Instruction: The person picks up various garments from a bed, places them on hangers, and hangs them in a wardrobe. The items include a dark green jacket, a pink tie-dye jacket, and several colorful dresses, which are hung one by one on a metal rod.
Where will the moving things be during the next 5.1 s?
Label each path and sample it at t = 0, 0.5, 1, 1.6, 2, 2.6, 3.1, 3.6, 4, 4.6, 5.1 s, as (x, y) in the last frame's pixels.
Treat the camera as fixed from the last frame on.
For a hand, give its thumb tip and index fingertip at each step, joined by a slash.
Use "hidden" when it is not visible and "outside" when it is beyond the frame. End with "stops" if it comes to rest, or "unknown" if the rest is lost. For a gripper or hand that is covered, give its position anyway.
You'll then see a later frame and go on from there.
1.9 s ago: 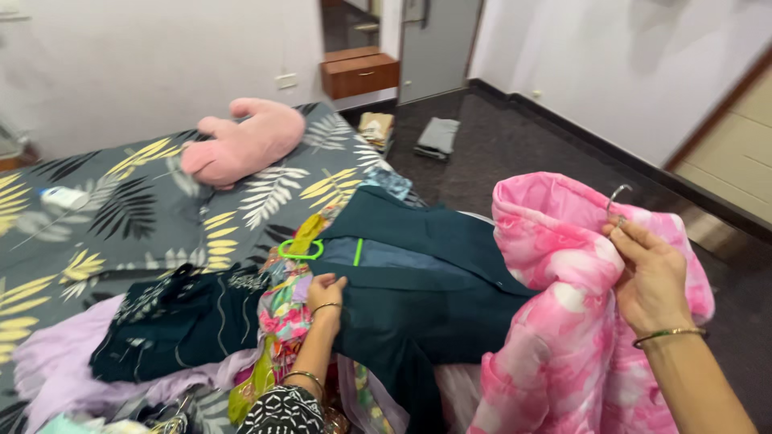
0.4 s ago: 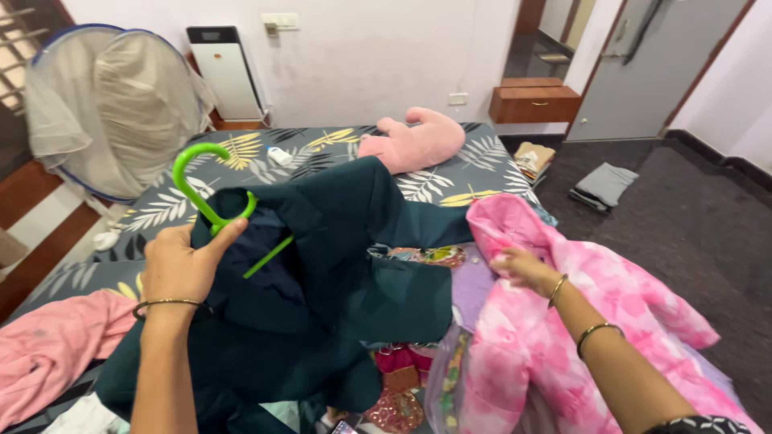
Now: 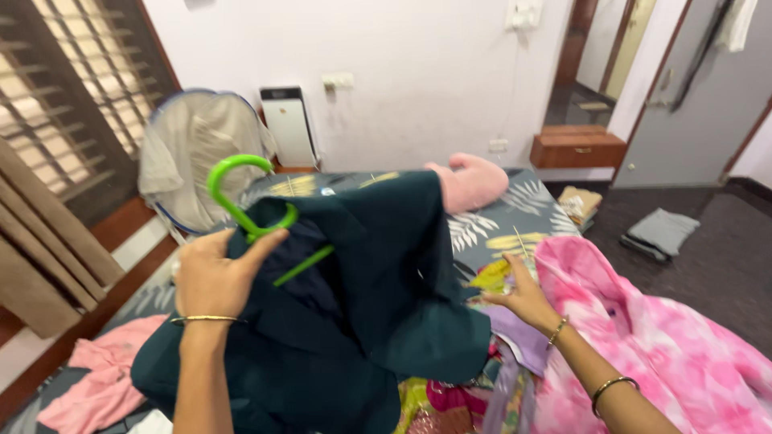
dark green blazer on green hanger: (332, 307) (464, 393) hidden hidden hidden hidden hidden hidden hidden hidden hidden
left hand: (283, 230)/(254, 241) (518, 252)/(443, 219) unknown
right hand: (485, 297)/(504, 251) (676, 334)/(674, 304) unknown

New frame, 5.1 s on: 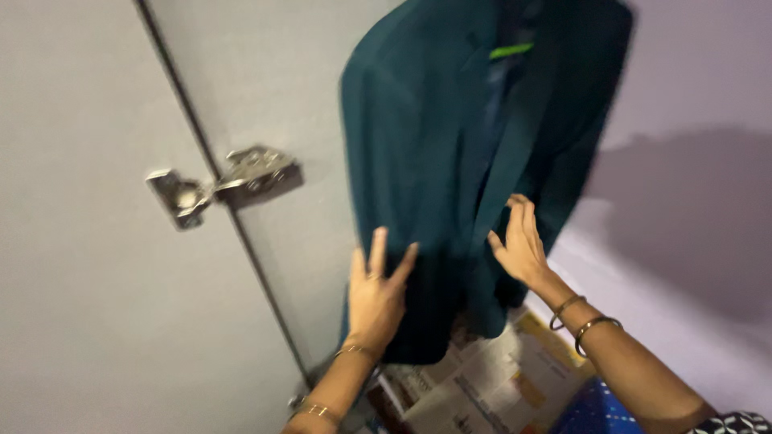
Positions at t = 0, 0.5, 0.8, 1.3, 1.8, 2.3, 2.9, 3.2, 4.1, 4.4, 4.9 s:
dark green blazer on green hanger: (464, 169) (435, 240) (368, 343) stops
left hand: (396, 284)/(415, 247) (372, 384)/(373, 349) outside outside outside outside outside outside outside outside outside
right hand: (492, 237)/(513, 204) (440, 377)/(447, 363) outside outside outside outside outside outside outside outside outside

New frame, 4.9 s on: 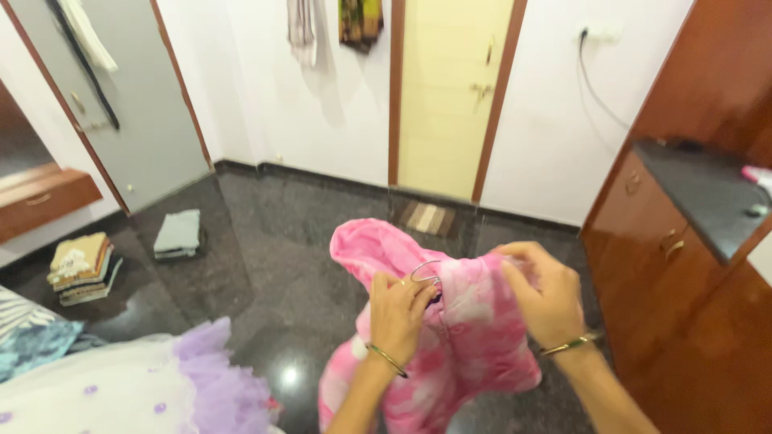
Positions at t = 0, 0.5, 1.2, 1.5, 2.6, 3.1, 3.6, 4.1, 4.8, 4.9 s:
pink tie-dye hooded jacket: (440, 344) (370, 343) (386, 377) outside hidden hidden hidden hidden hidden hidden
left hand: (431, 293)/(434, 288) (371, 215)/(361, 219) (372, 268)/(377, 259) (422, 384)/(437, 373) unknown
right hand: (507, 268)/(503, 256) (485, 276)/(489, 270) (429, 283)/(437, 284) (501, 329)/(454, 370) unknown

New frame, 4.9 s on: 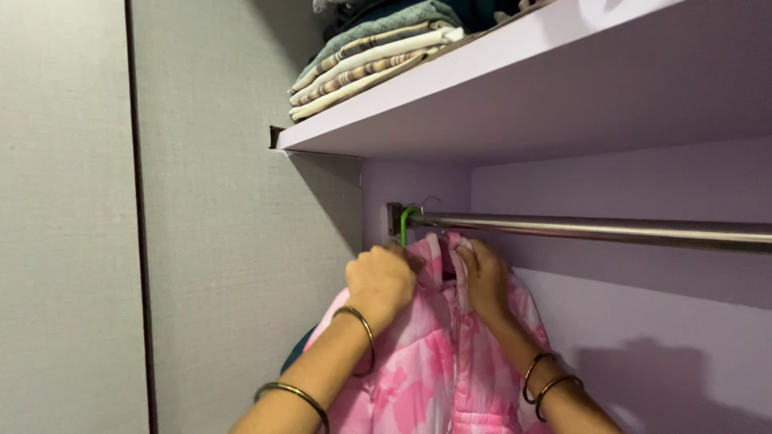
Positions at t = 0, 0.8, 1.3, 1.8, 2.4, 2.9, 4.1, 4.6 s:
pink tie-dye hooded jacket: (434, 362) (457, 363) (456, 362) (444, 371) (423, 399) outside hidden hidden
left hand: (407, 263)/(393, 262) (428, 297)/(404, 258) (404, 288)/(429, 240) (430, 326)/(429, 262) outside/(412, 420) outside unknown
right hand: (461, 248)/(463, 248) (501, 254)/(501, 252) (494, 289)/(501, 244) (457, 325)/(479, 264) (452, 396)/(479, 341) outside unknown

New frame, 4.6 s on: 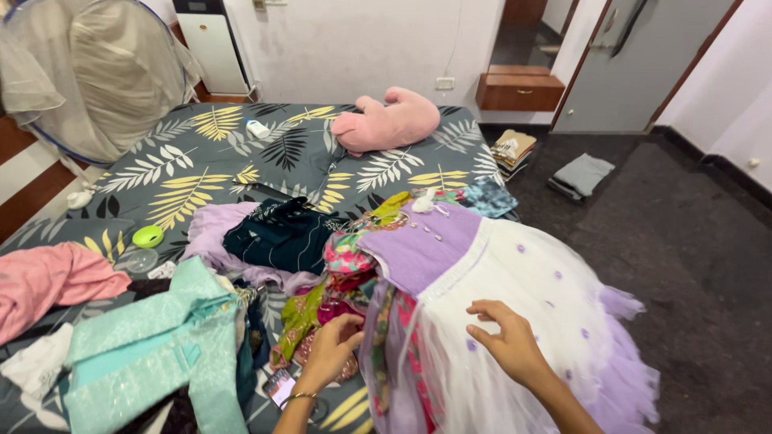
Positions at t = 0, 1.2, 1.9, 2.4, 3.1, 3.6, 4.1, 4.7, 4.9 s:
purple and white tulle dress: (501, 301) (504, 295) outside outside hidden hidden hidden hidden hidden
left hand: (361, 336)/(360, 322) (446, 177)/(435, 189) outside unknown
right hand: (472, 330)/(471, 312) (479, 260)/(491, 245) outside unknown

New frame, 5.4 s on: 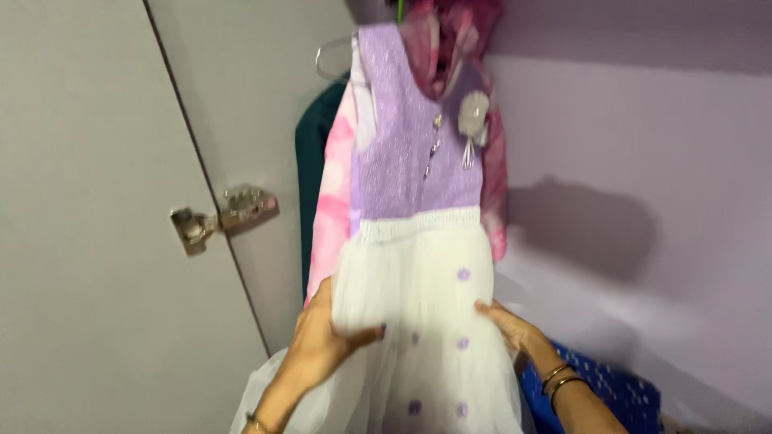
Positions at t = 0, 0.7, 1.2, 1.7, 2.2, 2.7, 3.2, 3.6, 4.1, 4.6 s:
purple and white tulle dress: (416, 253) (450, 275) (434, 253) (432, 252) (426, 280) (438, 258) (418, 254) (432, 247) (443, 245) (448, 195)
left hand: (380, 334)/(351, 271) (401, 361)/(385, 312) (396, 343)/(384, 315) (425, 376)/(428, 351) (425, 356)/(410, 332) (444, 365)/(432, 321) (438, 349)/(422, 320) (439, 366)/(432, 333) (452, 386)/(439, 358) (447, 263)/(447, 227)
right hand: (469, 305)/(472, 294) (528, 301)/(518, 293) (490, 282)/(503, 270) (471, 341)/(488, 294) (454, 361)/(460, 343) (489, 320)/(483, 311) (467, 327)/(470, 297) (468, 319)/(472, 294) (462, 330)/(448, 316) (462, 236)/(456, 197)

